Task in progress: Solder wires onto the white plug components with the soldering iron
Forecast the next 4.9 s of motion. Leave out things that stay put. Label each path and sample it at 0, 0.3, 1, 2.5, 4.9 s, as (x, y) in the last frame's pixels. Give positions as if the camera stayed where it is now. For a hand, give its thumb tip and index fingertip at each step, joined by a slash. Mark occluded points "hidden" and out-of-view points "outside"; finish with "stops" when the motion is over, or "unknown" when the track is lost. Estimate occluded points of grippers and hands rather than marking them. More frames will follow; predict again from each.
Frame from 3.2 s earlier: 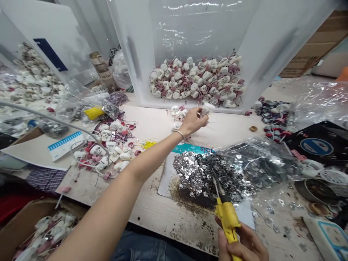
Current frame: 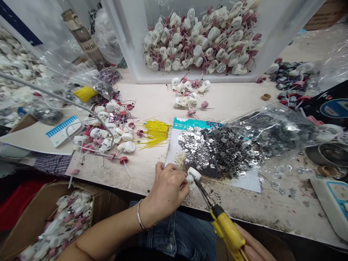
yellow soldering iron: hidden (224, 199) (214, 202) (217, 195) (239, 212)
white plug with pink cap: (193, 175) (192, 179) (197, 192) stops
left hand: (185, 184)/(185, 190) (193, 199)/(190, 176) (182, 164)/(181, 168) (161, 145)/(161, 147) (201, 177)/(201, 183)

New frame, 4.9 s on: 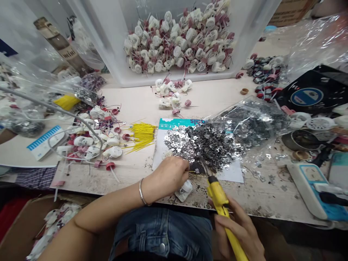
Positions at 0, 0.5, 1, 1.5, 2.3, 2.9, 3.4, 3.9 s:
yellow soldering iron: (221, 204) (195, 195) (189, 184) (186, 190) (183, 194) hidden hidden (196, 195)
white plug with pink cap: (184, 190) (182, 189) (176, 176) (174, 179) (171, 180) (179, 179) stops
short yellow wire: (191, 172) (171, 158) (169, 182) (168, 183) (170, 186) stops
left hand: (185, 174)/(187, 180) (167, 166)/(175, 160) (172, 184)/(172, 186) (168, 185)/(171, 186) (166, 189)/(170, 190) (168, 188)/(171, 192) stops
right hand: (215, 210)/(213, 213) (190, 190)/(190, 197) (176, 183)/(182, 187) (179, 189)/(180, 198) (177, 192)/(177, 202) unknown

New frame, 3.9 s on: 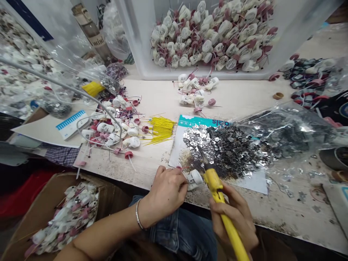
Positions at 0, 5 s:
left hand: (185, 183)/(185, 190) (183, 115)/(186, 107)

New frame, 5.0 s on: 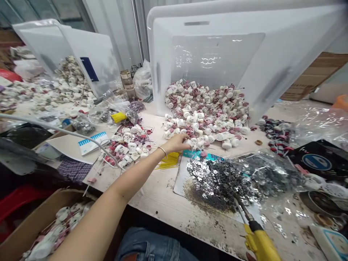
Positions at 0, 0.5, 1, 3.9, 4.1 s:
yellow soldering iron: hidden hidden (239, 221) (235, 235) (228, 231)
white plug with pink cap: hidden (200, 116) (188, 204) (203, 210) (197, 216)
left hand: (189, 148)/(191, 141) (199, 109)/(198, 113) (202, 208)/(188, 203) (198, 215)/(199, 210) (199, 227)/(201, 206)

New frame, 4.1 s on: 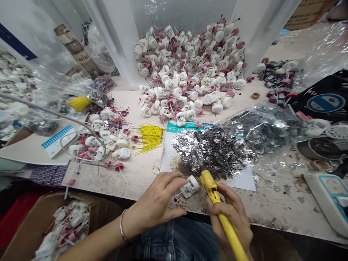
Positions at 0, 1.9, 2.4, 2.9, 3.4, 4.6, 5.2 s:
yellow soldering iron: (216, 203) (233, 209) (225, 195) (220, 178) (224, 187) (217, 206) (211, 207)
short yellow wire: hidden hidden hidden (158, 146) (160, 139) (181, 169) (181, 170)
left hand: (185, 205)/(187, 185) (192, 173)/(192, 178) (179, 173)/(177, 179) (158, 147)/(157, 147) (159, 139)/(162, 140) (179, 170)/(178, 173) (177, 169)/(176, 174)
right hand: (208, 201)/(208, 208) (232, 225)/(238, 215) (216, 192)/(216, 195) (213, 182)/(211, 175) (216, 183)/(215, 184) (223, 222)/(222, 207) (218, 221)/(211, 206)

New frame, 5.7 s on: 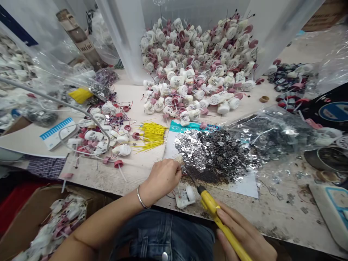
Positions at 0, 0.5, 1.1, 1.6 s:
yellow soldering iron: (214, 212) (209, 206) (204, 200) (204, 187)
white plug with pink cap: (186, 196) (186, 196) (187, 194) (187, 181)
short yellow wire: (182, 171) (180, 171) (169, 173) (181, 186)
left hand: (177, 170)/(177, 176) (177, 175)/(177, 180) (163, 174)/(172, 170) (182, 186)/(184, 188)

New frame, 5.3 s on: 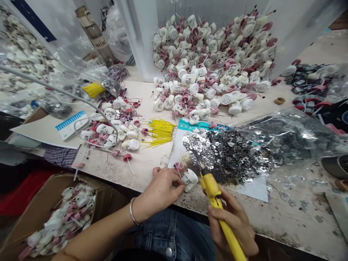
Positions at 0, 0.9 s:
yellow soldering iron: (215, 200) (210, 185)
left hand: (183, 185)/(183, 193) (102, 189)/(102, 181)
right hand: (209, 207)/(208, 209) (203, 184)/(206, 191)

